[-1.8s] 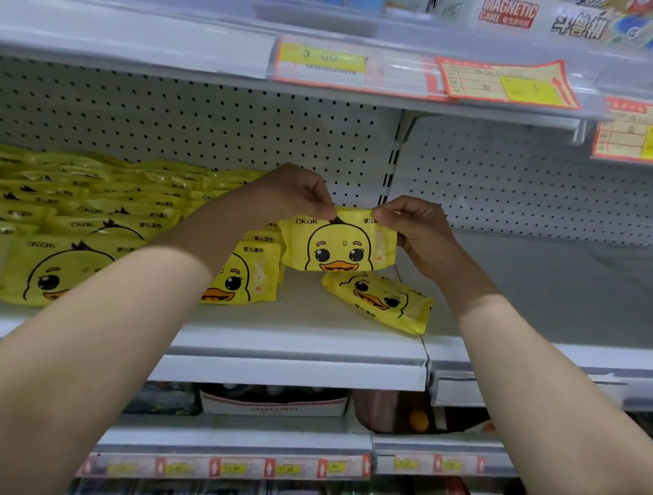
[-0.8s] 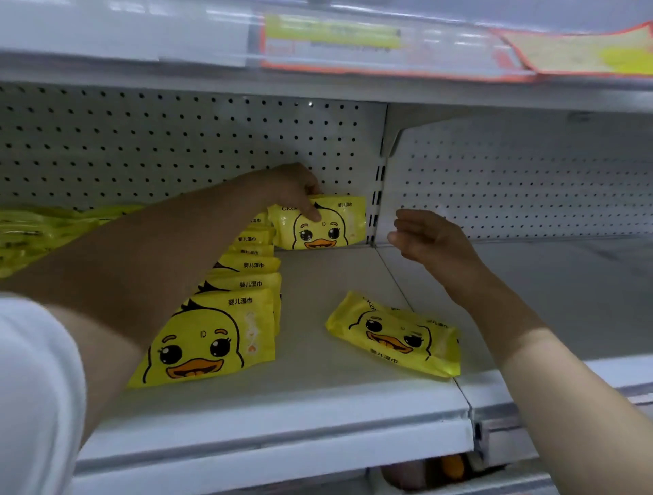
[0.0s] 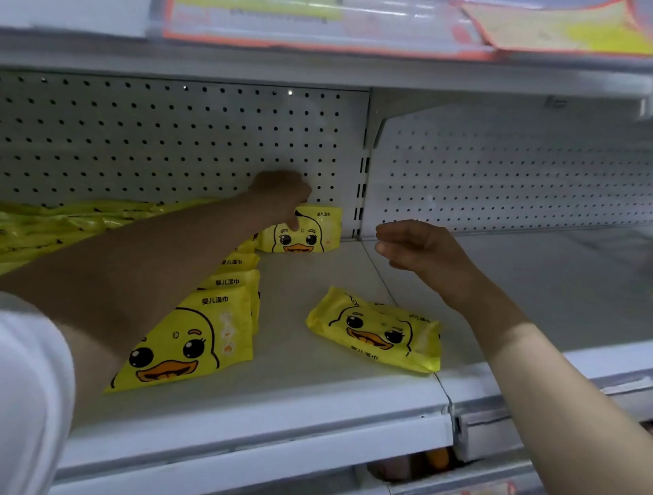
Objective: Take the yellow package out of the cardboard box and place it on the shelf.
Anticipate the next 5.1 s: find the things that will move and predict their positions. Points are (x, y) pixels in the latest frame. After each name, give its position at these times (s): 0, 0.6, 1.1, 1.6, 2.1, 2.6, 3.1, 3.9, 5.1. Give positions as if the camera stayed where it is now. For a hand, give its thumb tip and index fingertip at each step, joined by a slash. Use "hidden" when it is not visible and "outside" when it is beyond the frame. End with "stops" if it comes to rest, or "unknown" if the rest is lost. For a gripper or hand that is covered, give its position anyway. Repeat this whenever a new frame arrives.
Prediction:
yellow duck wipes pack: (301, 230) (312, 239) (312, 239) (312, 239) (312, 239) (312, 239) (312, 239) (312, 239) hidden
yellow duck wipes pack: (375, 330) (373, 330) (376, 334) (373, 342) (375, 353) (377, 355) (365, 345) (355, 311) (320, 231)
left hand: (296, 230)/(297, 200) (359, 293)/(353, 290) (339, 287)/(332, 277) (333, 312)/(327, 294) (322, 322)/(318, 316) (326, 326)/(321, 314) (323, 312)/(329, 299) (349, 321)/(343, 269) (323, 233)/(319, 214)
right hand: (380, 247)/(378, 232) (402, 300)/(402, 300) (404, 302)/(404, 288) (398, 313)/(411, 303) (407, 313)/(423, 314) (426, 319)/(415, 300) (414, 311)/(409, 302) (389, 275)/(387, 268) (376, 248)/(383, 232)

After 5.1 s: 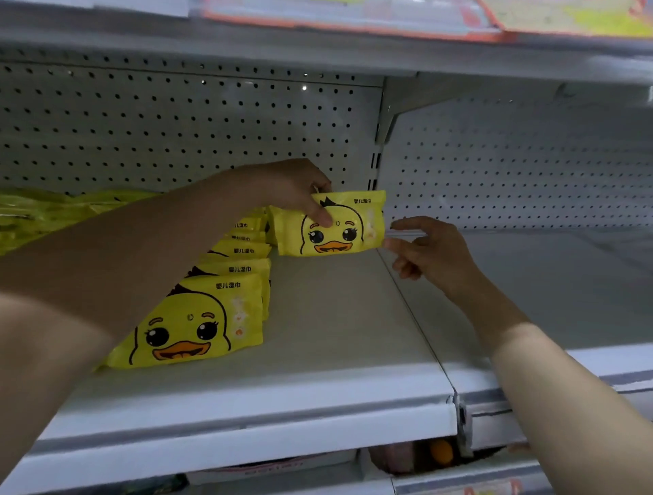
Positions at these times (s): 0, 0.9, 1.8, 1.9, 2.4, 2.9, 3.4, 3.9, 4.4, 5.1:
yellow duck wipes pack: (330, 223) (313, 230) (315, 227) (315, 227) (315, 227) hidden hidden hidden hidden hidden
left hand: (332, 225)/(329, 207) (311, 228)/(308, 209) (293, 222)/(275, 185) (274, 223)/(253, 187) outside unknown
right hand: (384, 242)/(392, 226) (325, 233)/(348, 200) (335, 222)/(358, 189) (324, 226)/(342, 191) (57, 297)/(68, 203) unknown

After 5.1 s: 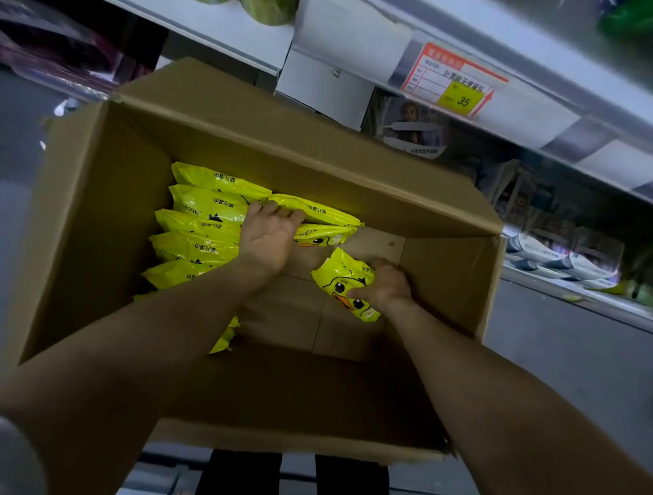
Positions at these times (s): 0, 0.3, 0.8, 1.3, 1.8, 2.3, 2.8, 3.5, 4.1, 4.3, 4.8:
yellow duck wipes pack: (318, 235) (318, 245) (364, 261) hidden hidden hidden hidden hidden hidden hidden hidden
yellow duck wipes pack: (347, 285) (346, 296) (441, 337) outside hidden hidden outside outside outside outside hidden
left hand: (297, 240)/(298, 217) (294, 248)/(294, 226) (361, 291)/(334, 266) outside unknown
right hand: (344, 296)/(365, 269) (334, 306)/(350, 287) (449, 365)/(456, 346) outside unknown

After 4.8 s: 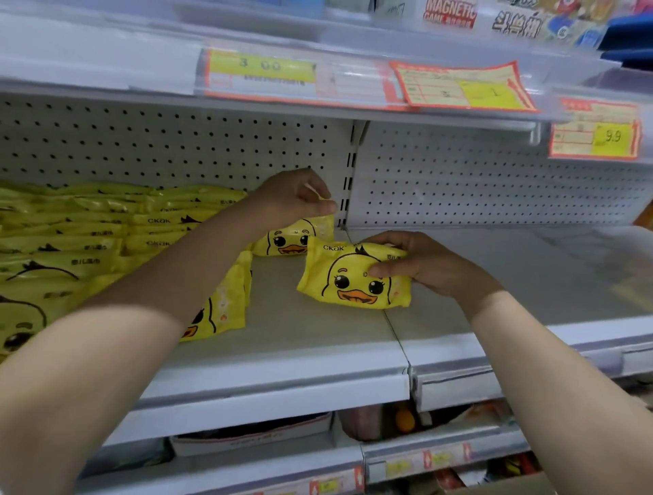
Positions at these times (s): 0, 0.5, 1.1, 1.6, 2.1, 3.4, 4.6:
yellow duck wipes pack: (356, 274) (357, 274) (344, 277) (339, 284) (334, 284) (307, 234) (300, 241)
left hand: (335, 210)/(325, 200) (332, 253)/(333, 242) (321, 249)/(316, 244) (305, 250)/(304, 249) (320, 262)/(316, 250) (296, 241)/(292, 202) (288, 239)/(270, 190)
right hand: (372, 274)/(362, 248) (373, 265)/(372, 234) (377, 256)/(375, 242) (374, 256)/(375, 259) (358, 258)/(358, 253) (326, 228)/(332, 212) (312, 232)/(328, 181)

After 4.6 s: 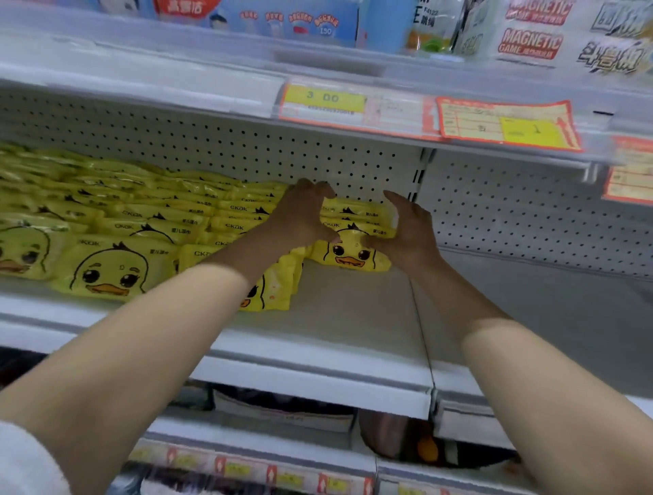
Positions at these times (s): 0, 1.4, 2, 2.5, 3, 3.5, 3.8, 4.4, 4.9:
left hand: (339, 242)/(331, 195) outside outside outside outside outside outside outside outside
right hand: (363, 240)/(388, 193) outside outside outside outside outside outside outside outside

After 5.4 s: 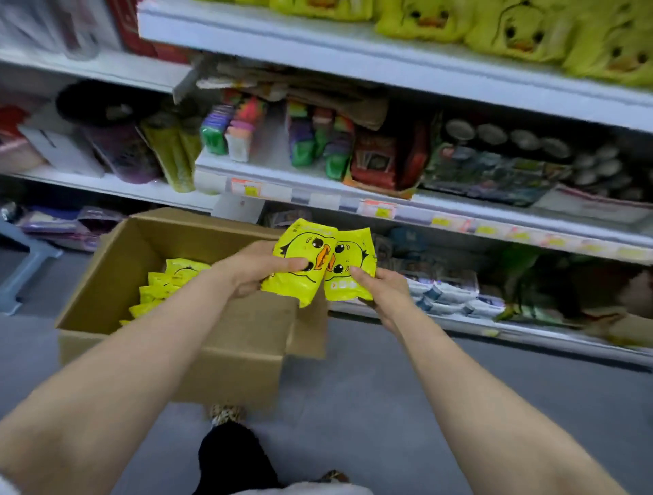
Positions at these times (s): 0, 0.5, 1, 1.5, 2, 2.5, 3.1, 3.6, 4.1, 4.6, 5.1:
yellow duck wipes pack: (301, 261) (574, 188) outside outside outside outside outside outside outside stops
yellow duck wipes pack: (350, 264) (604, 217) outside outside outside outside outside outside outside outside outside
left hand: (304, 268)/(309, 260) (561, 211)/(566, 190) outside outside outside outside outside outside outside outside outside
right hand: (347, 273)/(348, 276) (614, 229)/(612, 228) outside outside outside outside outside outside outside outside outside

